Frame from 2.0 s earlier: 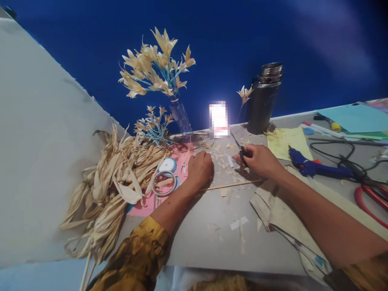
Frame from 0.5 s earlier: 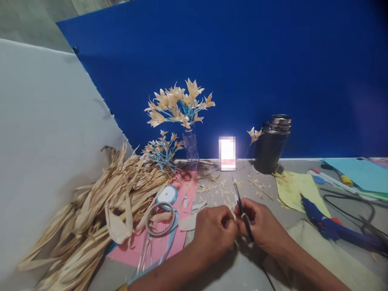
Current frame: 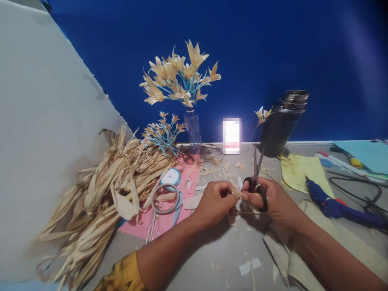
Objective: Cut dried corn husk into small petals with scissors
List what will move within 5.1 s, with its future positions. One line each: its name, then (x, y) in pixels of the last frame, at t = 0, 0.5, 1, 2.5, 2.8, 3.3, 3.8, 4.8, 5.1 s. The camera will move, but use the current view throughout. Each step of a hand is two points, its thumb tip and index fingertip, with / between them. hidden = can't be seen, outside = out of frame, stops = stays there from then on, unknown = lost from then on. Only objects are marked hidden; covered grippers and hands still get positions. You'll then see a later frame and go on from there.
black-handled scissors: (255, 177) (254, 179) (250, 184) (246, 188) (246, 188) (248, 188) (253, 183) (260, 181) (263, 176)
small corn husk petal: (237, 194) (237, 194) (240, 202) (238, 199) (238, 198) (238, 200) (238, 198) (241, 197) (242, 197)
left hand: (238, 198)/(237, 200) (233, 195)/(235, 194) (238, 203)/(235, 212) (230, 199)/(233, 204) (232, 200)/(234, 208) (235, 203)/(237, 206) (236, 199)/(236, 203) (247, 197)/(239, 203) (243, 192)/(236, 198)
right hand: (237, 195)/(243, 190) (239, 197)/(245, 192) (240, 204)/(242, 197) (242, 201)/(243, 198) (241, 202)/(243, 200) (238, 203)/(243, 200) (240, 200)/(245, 196) (239, 202)/(244, 193) (244, 194)/(245, 189)

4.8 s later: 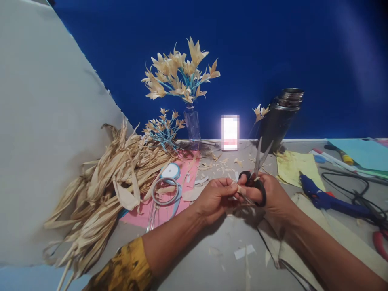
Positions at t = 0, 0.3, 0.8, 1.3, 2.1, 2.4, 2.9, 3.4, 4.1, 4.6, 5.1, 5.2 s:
black-handled scissors: (255, 172) (258, 168) (260, 170) (258, 168) (256, 172) (263, 170) (255, 172) (256, 172) (254, 173) (231, 185) stops
small corn husk petal: (237, 188) (238, 187) (236, 180) (234, 181) (235, 184) (238, 182) (234, 184) (234, 184) (232, 181) (218, 167) (217, 170) (218, 170)
left hand: (242, 187)/(235, 193) (239, 182)/(232, 189) (241, 184)/(237, 184) (232, 179)/(228, 182) (239, 185)/(232, 189) (236, 181)/(231, 186) (236, 190)/(233, 189) (234, 189)/(232, 189) (238, 184)/(231, 186) (226, 171)/(221, 174) (225, 176)/(220, 179) (224, 176)/(220, 179)
right hand: (235, 191)/(241, 184) (240, 184)/(241, 181) (235, 182)/(241, 179) (238, 180)/(241, 179) (233, 186)/(239, 183) (246, 187)/(244, 181) (234, 185)/(239, 182) (233, 185)/(239, 181) (231, 185)/(238, 180) (225, 196)/(231, 206) (225, 199)/(237, 213) (227, 200)/(239, 213)

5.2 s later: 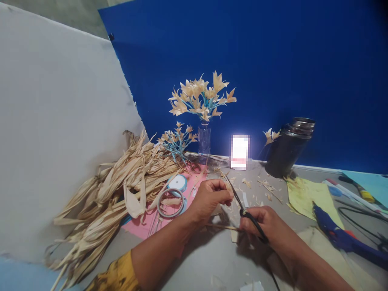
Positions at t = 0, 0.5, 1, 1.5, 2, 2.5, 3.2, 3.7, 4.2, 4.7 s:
black-handled scissors: (242, 209) (243, 211) (243, 209) (244, 207) (249, 211) (249, 217) (249, 216) (250, 218) (264, 192) (270, 193)
small corn husk petal: (229, 188) (228, 190) (228, 189) (229, 190) (230, 188) (229, 193) (226, 189) (226, 189) (238, 194) (246, 201)
left hand: (236, 195)/(230, 197) (234, 196)/(228, 198) (236, 195)/(226, 197) (235, 196)/(227, 197) (232, 191)/(227, 193) (232, 194)/(225, 194) (231, 188)/(223, 190) (230, 188)/(221, 190) (239, 192)/(233, 198) (250, 204)/(244, 206)
right hand: (236, 221)/(249, 239) (235, 222)/(255, 239) (236, 219)/(257, 239) (237, 217)/(252, 237) (251, 219)/(254, 242) (248, 234)/(260, 250) (248, 234)/(264, 247) (249, 237)/(267, 250) (245, 207)/(247, 201) (247, 204)/(251, 201)

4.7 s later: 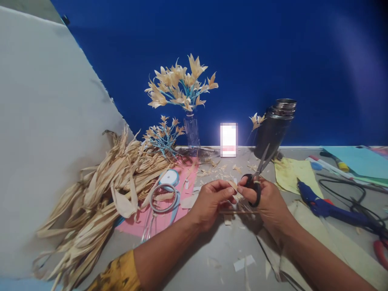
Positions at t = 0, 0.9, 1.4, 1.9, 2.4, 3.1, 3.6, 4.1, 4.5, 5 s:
black-handled scissors: (256, 175) (234, 197) (238, 186) (253, 177) (234, 191) (235, 190) (254, 178) (256, 179) (251, 180) (256, 176)
small corn husk petal: (234, 187) (218, 181) (219, 181) (232, 187) (221, 181) (221, 182) (234, 191) (236, 197) (234, 194) (236, 194)
left hand: (237, 189)/(232, 191) (221, 186)/(219, 188) (223, 187)/(220, 189) (229, 183)/(227, 189) (223, 178)/(217, 182) (224, 178)/(218, 184) (234, 185)/(231, 191) (233, 191)/(230, 198) (237, 191)/(232, 198) (235, 187)/(231, 196)
right hand: (234, 189)/(239, 185) (229, 209)/(247, 222) (230, 202)/(238, 208) (235, 189)/(240, 192) (229, 200)/(234, 215) (227, 202)/(240, 212) (235, 191)/(238, 187) (232, 198)/(238, 191) (232, 198)/(237, 190) (239, 192)/(238, 186)

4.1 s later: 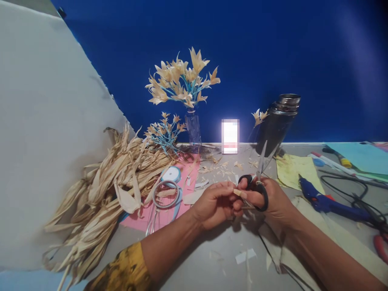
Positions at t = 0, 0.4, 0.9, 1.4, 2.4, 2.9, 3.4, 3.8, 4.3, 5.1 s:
black-handled scissors: (258, 175) (253, 176) (258, 172) (268, 165) (300, 193) (317, 208) (284, 160) (266, 169) (256, 172) (243, 181)
small corn husk petal: (238, 193) (236, 191) (238, 190) (235, 183) hidden hidden hidden hidden hidden hidden
wide corn husk strip: (192, 197) (192, 197) (192, 197) (192, 197) (192, 197) (192, 197) (192, 197) (192, 197) (192, 197) (206, 190)
left hand: (235, 188)/(232, 195) (239, 188)/(234, 194) (237, 184)/(233, 193) (236, 182)/(232, 184) (242, 154)/(242, 156) (238, 161)/(241, 163) (210, 166)/(212, 172) (212, 194)/(213, 194) (230, 217)/(226, 218) (205, 194)/(205, 198)
right hand: (234, 194)/(240, 188) (234, 194)/(239, 186) (241, 188)/(240, 183) (245, 179)/(247, 178) unknown

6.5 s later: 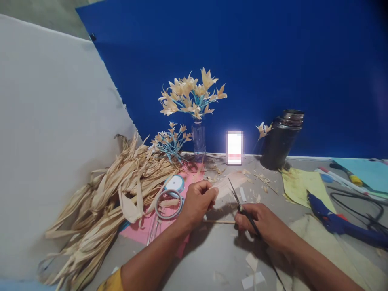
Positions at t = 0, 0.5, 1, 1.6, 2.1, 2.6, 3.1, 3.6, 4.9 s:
black-handled scissors: (239, 205) (242, 205) (246, 209) (265, 186) (255, 193) (243, 202) stops
wide corn husk strip: (228, 185) (225, 187) (220, 209) (226, 221) stops
short corn husk piece: hidden hidden (236, 185) (232, 180) (228, 176) (228, 178) stops
left hand: (218, 190)/(212, 199) (217, 189)/(209, 198) (214, 206)/(209, 209) (238, 186)/(238, 186) (230, 179)/(223, 179) (233, 180)/(228, 183) (236, 181)/(229, 183) stops
right hand: (231, 216)/(242, 231) (234, 216)/(251, 230) (240, 211)/(257, 223) (250, 186)/(262, 203) unknown

